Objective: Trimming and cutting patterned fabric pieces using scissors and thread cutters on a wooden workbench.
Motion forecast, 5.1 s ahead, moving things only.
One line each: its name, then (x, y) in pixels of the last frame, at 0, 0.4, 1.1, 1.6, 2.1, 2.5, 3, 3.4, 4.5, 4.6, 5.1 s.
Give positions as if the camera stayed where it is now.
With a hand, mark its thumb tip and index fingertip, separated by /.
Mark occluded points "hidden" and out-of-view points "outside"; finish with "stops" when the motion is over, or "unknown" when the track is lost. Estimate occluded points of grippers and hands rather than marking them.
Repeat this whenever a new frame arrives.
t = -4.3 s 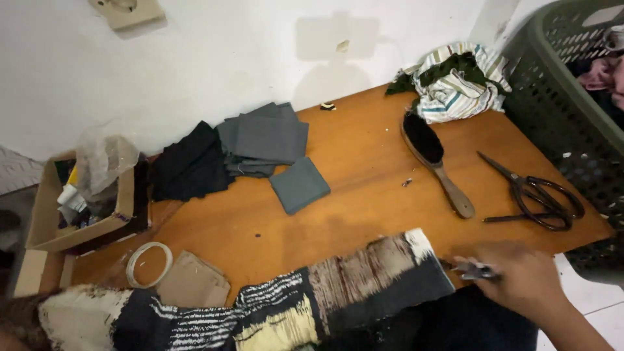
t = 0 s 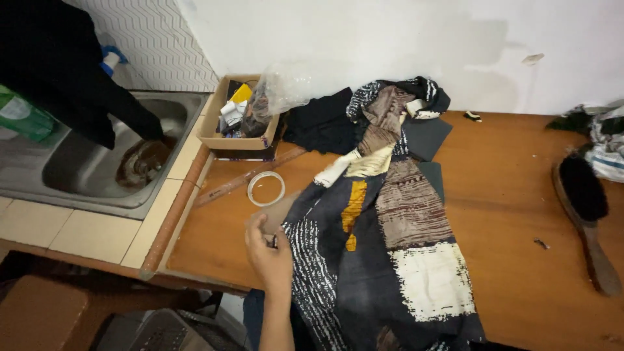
patterned patchwork-print fabric: (380, 229) (382, 222) (384, 225) (391, 254) (389, 277) (368, 269) (350, 248) (349, 257) (348, 261) (347, 261) (349, 266)
left hand: (278, 229)/(266, 217) (398, 231)/(391, 199) (381, 173)/(372, 157) outside outside outside/(280, 348) (258, 339)/(268, 331) (265, 338)/(271, 329) (265, 349)/(271, 339) (266, 348)/(272, 343) (267, 347)/outside

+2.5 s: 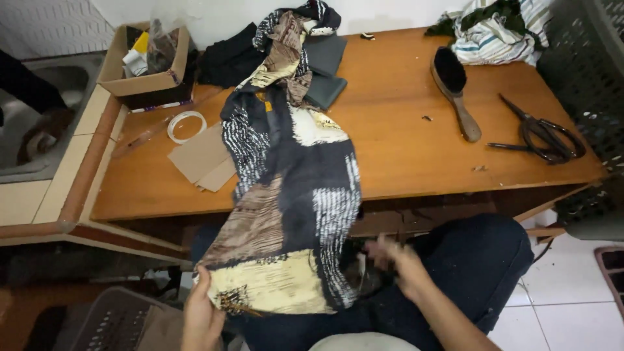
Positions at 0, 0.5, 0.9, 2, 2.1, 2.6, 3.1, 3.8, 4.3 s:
patterned patchwork-print fabric: (293, 171) (280, 166) (279, 173) (278, 176) stops
left hand: (202, 263)/(224, 257) (203, 259)/(214, 255) (209, 255)/(216, 251) (211, 264)/(217, 258) (212, 264)/(219, 261) (213, 263)/(217, 280) (214, 264)/(223, 265) (214, 264)/(222, 271) (214, 263)/(221, 265)
right hand: (383, 242)/(379, 248) (355, 198)/(355, 211) (364, 202)/(364, 212) (359, 203)/(371, 198) (357, 204)/(368, 195) (347, 210)/(364, 196) (346, 211)/(365, 203) (359, 204)/(364, 217) (355, 198)/(368, 192)

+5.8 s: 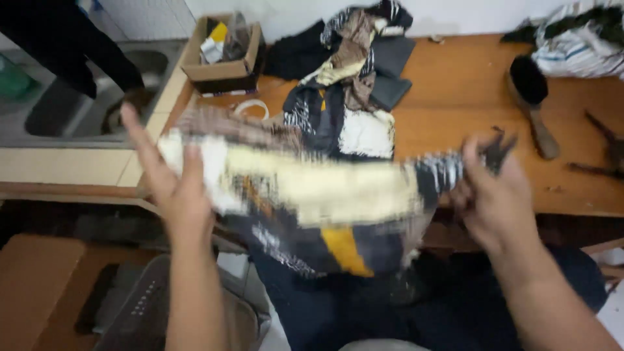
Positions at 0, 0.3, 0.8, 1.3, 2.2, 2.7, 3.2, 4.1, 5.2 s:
patterned patchwork-print fabric: (317, 180) (337, 144) (339, 134) (346, 153) (351, 165) (351, 167) (348, 165) (357, 171) (365, 174)
small black thread snips: (495, 154) (464, 106) (463, 226) (476, 275) (456, 311) (474, 291) (484, 292) (513, 285) (460, 329)
left hand: (195, 141)/(128, 111) (286, 88)/(244, 40) (379, 207)/(379, 211) (418, 248)/(436, 236) (445, 277)/(439, 259) (448, 278)/(445, 258) (442, 282)/(438, 262) (449, 292)/(441, 270) (459, 285)/(452, 264)
right hand: (464, 143)/(470, 152) (444, 106)/(448, 100) (440, 216)/(448, 210) (449, 267)/(449, 266) (465, 295)/(444, 317) (450, 286)/(444, 291) (460, 289)/(454, 293) (523, 266)/(494, 268) (466, 314)/(445, 336)

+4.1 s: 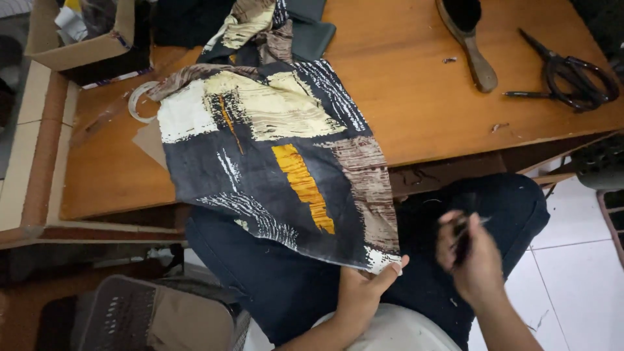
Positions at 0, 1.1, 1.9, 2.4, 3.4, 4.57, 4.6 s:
small black thread snips: (462, 237) (417, 292) (416, 289) (430, 276) (441, 255) (402, 259) (402, 259)
left hand: (401, 264)/(390, 241) (408, 256)/(400, 233) (408, 253)/(402, 232) (404, 261)/(390, 235) (364, 222)/(367, 208) (387, 235)/(378, 220) (388, 236)/(378, 220)
right hand: (470, 216)/(443, 223) (422, 276)/(405, 302) (419, 275)/(404, 300) (435, 263)/(419, 283) (406, 260)/(429, 267) (404, 242)/(394, 272) (404, 242)/(394, 269)

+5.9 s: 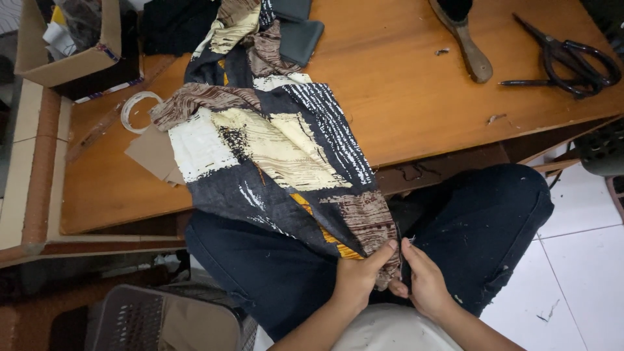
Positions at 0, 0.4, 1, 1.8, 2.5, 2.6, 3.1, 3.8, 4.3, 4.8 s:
small black thread snips: (403, 256) (404, 258) (403, 257) (402, 250) (404, 248) (404, 247) (401, 244) (403, 239) (397, 232) (402, 230)
right hand: (403, 239)/(395, 264) (401, 239)/(394, 266) (400, 237)/(396, 265) (400, 231)/(391, 258) (403, 230)/(392, 250) (403, 229)/(387, 243) (400, 227)/(388, 255) (402, 221)/(384, 232) (396, 215)/(374, 223) (403, 214)/(387, 224)

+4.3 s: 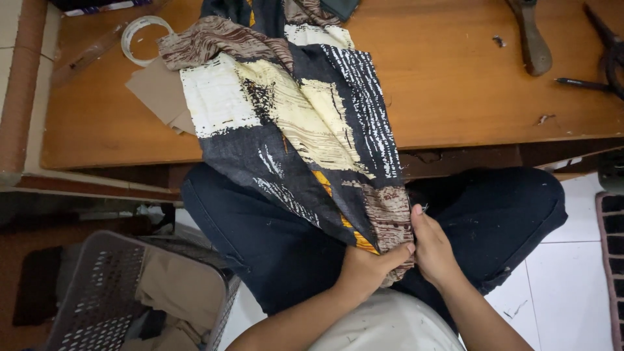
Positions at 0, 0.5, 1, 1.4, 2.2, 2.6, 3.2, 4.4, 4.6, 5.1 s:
small black thread snips: (412, 223) (415, 222) (412, 220) (414, 220) (412, 218) (411, 214) (412, 211) (410, 203) (408, 199) (403, 193)
right hand: (416, 206)/(388, 210) (420, 206)/(400, 213) (415, 202)/(388, 208) (417, 203)/(392, 211) (417, 203)/(390, 208) (415, 198)/(388, 210) (415, 195)/(388, 201) (413, 186)/(388, 196) (411, 182)/(385, 197) (407, 177)/(376, 191)

